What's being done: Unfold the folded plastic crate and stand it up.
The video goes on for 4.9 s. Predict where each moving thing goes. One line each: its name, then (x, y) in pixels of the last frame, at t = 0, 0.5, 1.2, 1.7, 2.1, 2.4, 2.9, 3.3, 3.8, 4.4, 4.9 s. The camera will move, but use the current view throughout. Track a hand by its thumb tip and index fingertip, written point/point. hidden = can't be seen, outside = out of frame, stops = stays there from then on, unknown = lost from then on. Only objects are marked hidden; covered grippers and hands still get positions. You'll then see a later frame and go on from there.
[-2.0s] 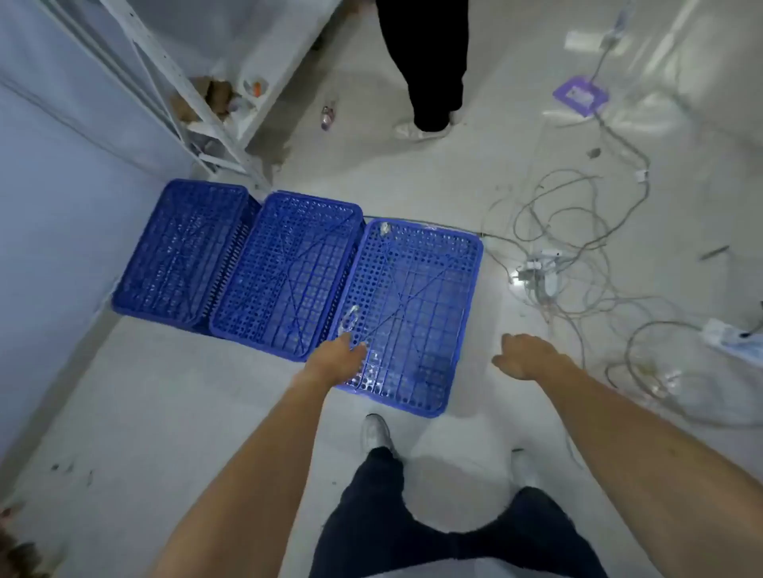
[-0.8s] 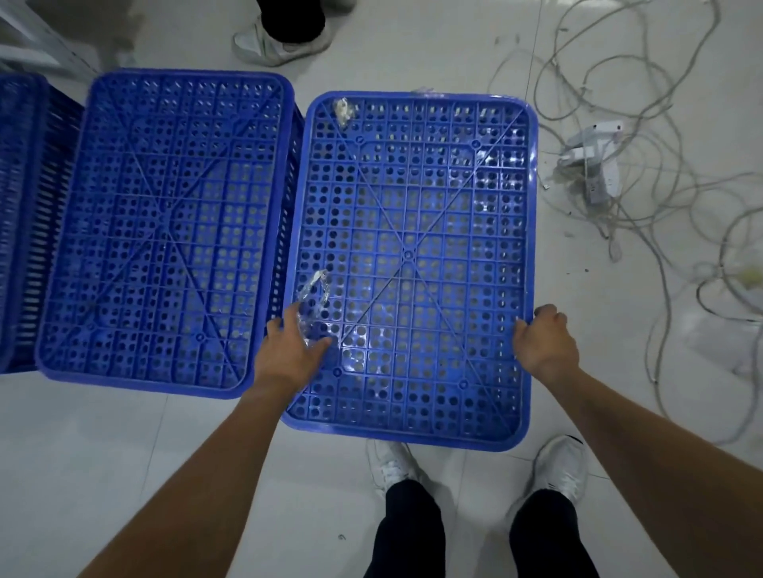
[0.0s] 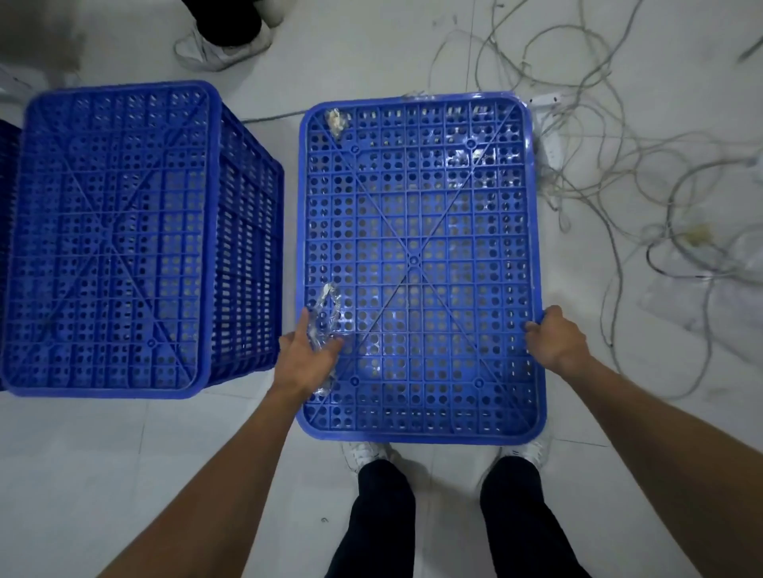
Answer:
blue perforated plastic crate: (417, 266) (480, 271) (470, 271) (430, 268) (408, 265) (402, 261) (371, 254) (414, 258) (471, 260) (449, 262) (400, 262)
left hand: (341, 334)/(304, 308) (402, 348)/(375, 308) (435, 346)/(430, 324) (472, 388)/(443, 361) (402, 367)/(380, 348) (344, 342)/(325, 333) (270, 322)/(248, 305) (329, 340)/(313, 334) (351, 333)/(350, 321) (348, 286)/(344, 268) (344, 287)/(322, 289)
right hand: (530, 323)/(546, 326) (599, 337)/(614, 344) (557, 353)/(583, 366) (451, 335)/(468, 364) (472, 307)/(468, 323) (512, 339)/(547, 344) (488, 311)/(453, 346) (545, 298)/(509, 342) (612, 313)/(571, 366) (485, 328)/(481, 340) (342, 327)/(355, 310)

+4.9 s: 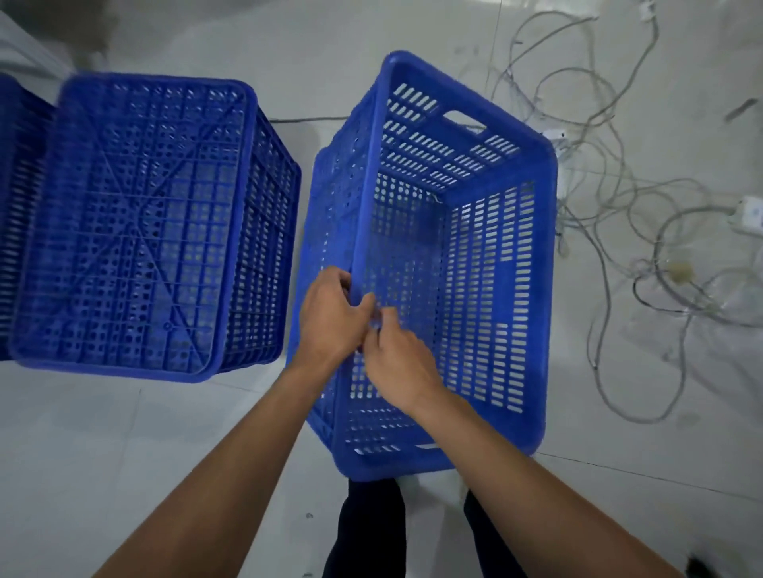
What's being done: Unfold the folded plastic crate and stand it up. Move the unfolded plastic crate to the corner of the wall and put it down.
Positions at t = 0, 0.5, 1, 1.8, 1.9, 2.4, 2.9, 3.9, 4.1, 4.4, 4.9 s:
blue perforated plastic crate: (423, 272) (388, 283) (379, 280) (401, 299) (408, 313) (388, 443) outside outside outside outside outside
left hand: (371, 290)/(351, 290) (283, 312)/(283, 320) (277, 309)/(271, 301) (260, 306)/(255, 308) (245, 313)/(236, 321) outside unknown
right hand: (368, 326)/(377, 312) (489, 296)/(503, 289) (494, 281)/(506, 283) (547, 288)/(562, 288) (576, 296)/(591, 293) outside unknown

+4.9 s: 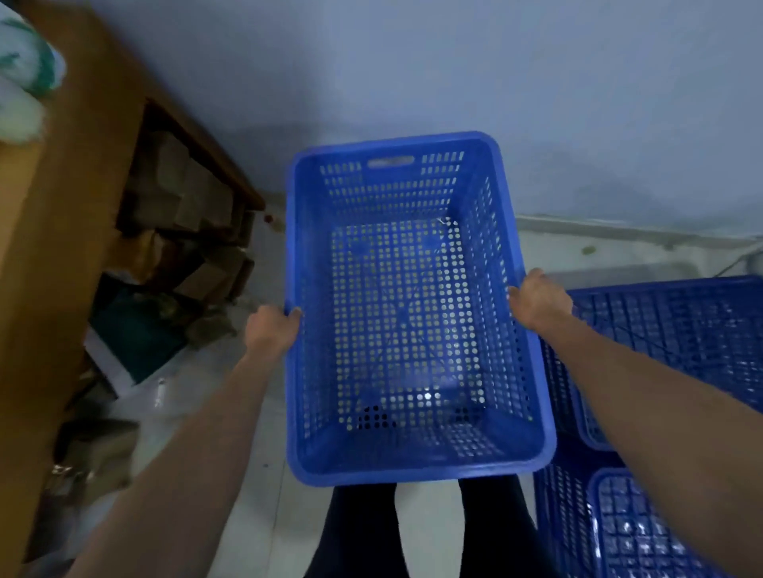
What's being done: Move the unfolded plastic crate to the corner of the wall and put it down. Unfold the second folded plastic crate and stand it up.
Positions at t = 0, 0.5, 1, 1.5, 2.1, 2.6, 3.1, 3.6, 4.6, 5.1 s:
blue perforated plastic crate: (408, 310) (417, 311) (419, 308) (418, 278) (418, 271) (422, 272) (421, 263) (421, 234) stops
left hand: (298, 307)/(287, 324) (346, 325)/(345, 344) (396, 348)/(401, 363) (425, 328)/(431, 338) (430, 314)/(414, 336) (396, 330)/(394, 320) (395, 318)/(393, 306) (453, 317)/(446, 306) (733, 454)/(700, 459) outside
right hand: (513, 287)/(534, 287) (474, 248)/(485, 241) (455, 224)/(459, 214) (443, 197)/(445, 181) (427, 281)/(426, 265) (442, 326)/(449, 335) (444, 320)/(450, 314) (528, 337)/(529, 342) outside outside

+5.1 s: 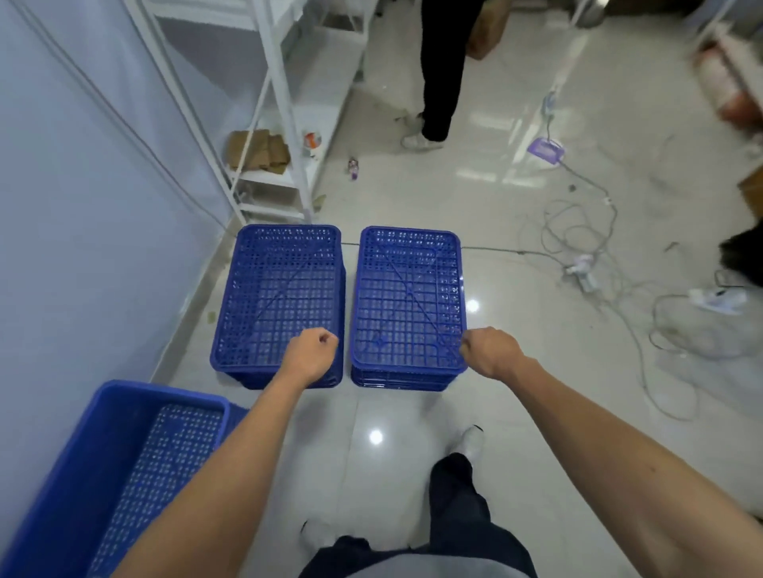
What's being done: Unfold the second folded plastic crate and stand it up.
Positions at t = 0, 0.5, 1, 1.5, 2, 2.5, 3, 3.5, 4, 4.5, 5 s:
dark blue perforated plastic crate: (408, 304) (408, 304) (408, 304) (409, 299) (406, 304) (442, 310) (473, 310) (488, 306) (484, 296) (473, 290) (445, 294)
left hand: (334, 338)/(339, 350) (416, 310)/(418, 326) (382, 293)/(382, 296) (367, 306)/(356, 303) (364, 314)/(353, 304) (402, 310)/(391, 305) (439, 303)/(426, 303) (461, 309)/(444, 308) (476, 304)/(471, 302) (478, 279)/(469, 285) (413, 291)/(408, 292)
right hand: (465, 345)/(469, 352) (519, 324)/(518, 332) (500, 313)/(500, 321) (465, 318)/(470, 318) (463, 318)/(468, 320) (502, 324)/(507, 325) (535, 327)/(535, 334) (550, 314)/(559, 321) (518, 298)/(529, 306) (472, 290)/(472, 297) (482, 301)/(492, 296)

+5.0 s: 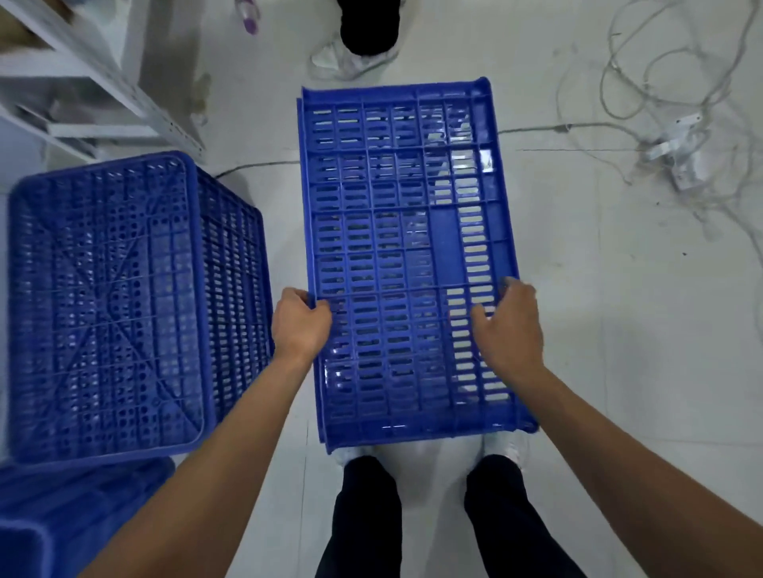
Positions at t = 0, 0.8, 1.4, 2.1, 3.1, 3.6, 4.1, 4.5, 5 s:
dark blue perforated plastic crate: (411, 262) (409, 267) (498, 263) (479, 272) (398, 299) (396, 296) (398, 294) (400, 295) (425, 315)
left hand: (321, 298)/(312, 301) (326, 352)/(306, 322) (407, 348)/(395, 314) (373, 336)/(358, 315) (313, 319)/(306, 319) (305, 322)/(303, 319) (304, 322)/(298, 320) (307, 330)/(296, 319) (314, 335)/(305, 323)
right hand: (477, 303)/(500, 282) (518, 292)/(505, 325) (624, 301)/(614, 347) (536, 320)/(541, 289) (414, 328)/(434, 302) (499, 290)/(520, 276) (502, 277)/(520, 263) (500, 277)/(515, 270) (544, 279)/(556, 289)

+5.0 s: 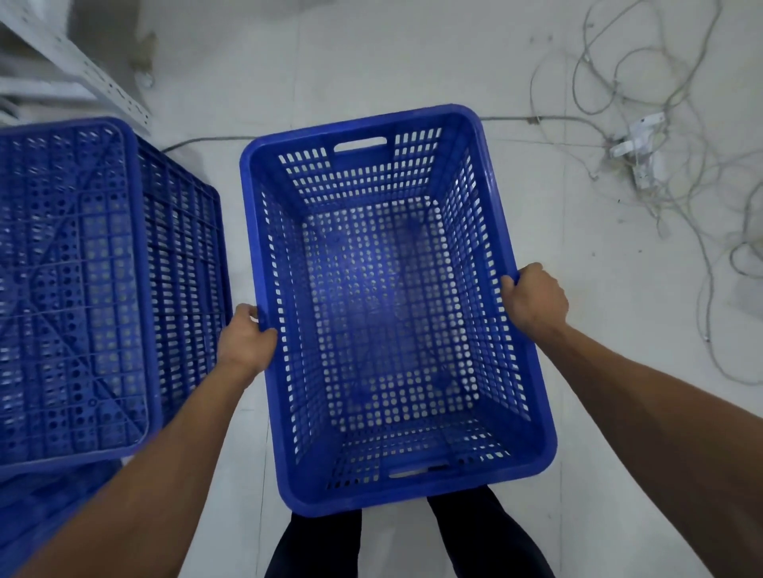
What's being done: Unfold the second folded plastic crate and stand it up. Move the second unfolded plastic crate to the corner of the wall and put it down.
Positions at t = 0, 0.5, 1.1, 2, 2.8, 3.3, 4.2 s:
dark blue perforated plastic crate: (390, 310) (469, 346) hidden hidden outside outside outside
left hand: (271, 329)/(261, 316) (196, 356)/(178, 334) unknown
right hand: (510, 276)/(521, 286) (704, 243)/(716, 259) unknown

